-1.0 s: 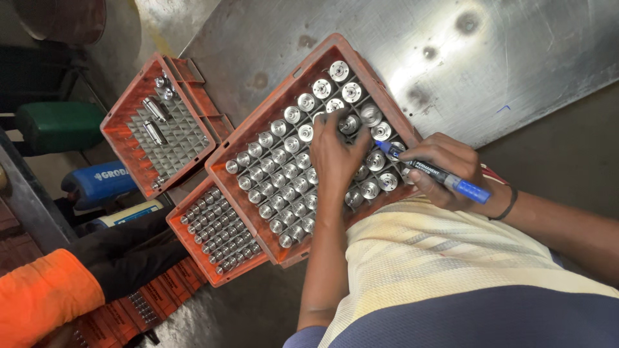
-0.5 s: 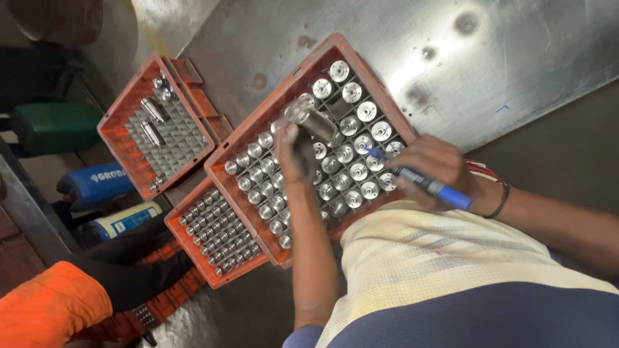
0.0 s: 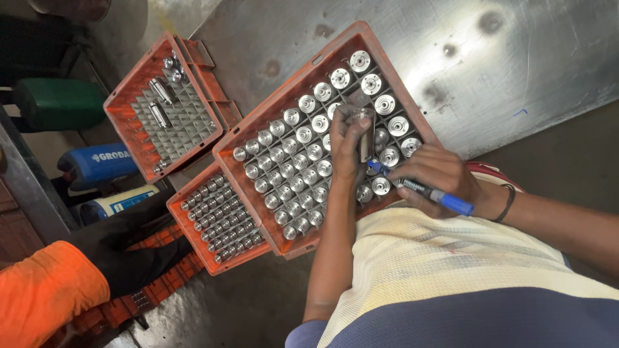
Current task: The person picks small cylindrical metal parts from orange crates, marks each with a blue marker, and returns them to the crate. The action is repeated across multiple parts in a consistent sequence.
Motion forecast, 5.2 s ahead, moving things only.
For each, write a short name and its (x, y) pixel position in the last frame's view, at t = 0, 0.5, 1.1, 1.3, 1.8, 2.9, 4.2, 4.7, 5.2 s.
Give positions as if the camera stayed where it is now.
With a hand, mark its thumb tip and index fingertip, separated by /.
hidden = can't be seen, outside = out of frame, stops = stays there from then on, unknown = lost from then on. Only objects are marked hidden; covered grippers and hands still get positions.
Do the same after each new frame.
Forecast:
blue marker: (422, 189) (435, 170) (427, 168) (429, 179) (440, 169) (420, 177) (430, 145) (436, 150) (464, 126)
cylindrical metal part: (365, 135) (351, 92) stops
cylindrical metal part: (371, 84) (371, 84) (361, 121) (368, 125) (360, 99) (371, 70) stops
cylindrical metal part: (339, 78) (339, 78) (339, 78) (339, 78) (339, 78) (367, 126) hidden (342, 60) (342, 60)
cylindrical metal part: (360, 61) (360, 61) (360, 61) (360, 61) (360, 61) (360, 61) (352, 79) (378, 98) (362, 42)
left hand: (361, 119)/(359, 109) (367, 106)/(344, 89) (340, 97)/(372, 96) (344, 105)/(376, 104) (369, 100)/(350, 87) (355, 109)/(364, 104) (326, 55)/(355, 43) (383, 77)/(382, 69) (371, 63)/(356, 34)
right hand: (406, 181)/(400, 168) (412, 168)/(409, 154) (405, 170)/(400, 159) (405, 180)/(399, 168) (416, 168)/(411, 154) (406, 172)/(402, 160) (409, 137)/(402, 122) (419, 143)/(412, 131) (442, 123)/(437, 110)

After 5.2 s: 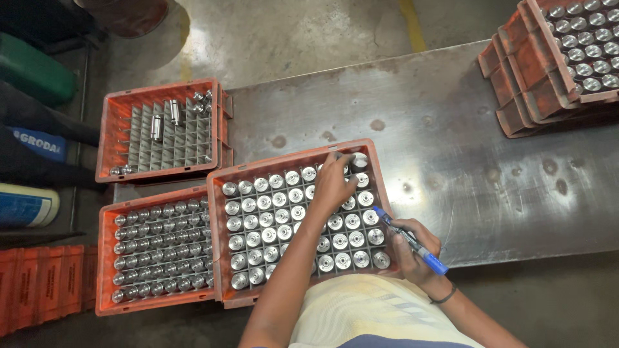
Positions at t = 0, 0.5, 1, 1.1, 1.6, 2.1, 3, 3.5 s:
blue marker: (410, 241) (424, 252) (424, 270) (410, 258) (380, 258) (383, 292) (427, 260) (439, 257)
left hand: (357, 176)/(354, 155) (355, 233)/(354, 226) (385, 240)/(366, 226) (388, 237)/(368, 220) (386, 237)/(373, 217) (383, 244)/(372, 217) (383, 236)/(363, 226) (377, 237)/(363, 223)
right hand: (397, 233)/(395, 224) (411, 243)/(409, 233) (411, 251)/(412, 237) (402, 245)/(401, 233) (370, 242)/(373, 229) (371, 276)/(370, 265) (411, 254)/(406, 242) (422, 248)/(420, 236)

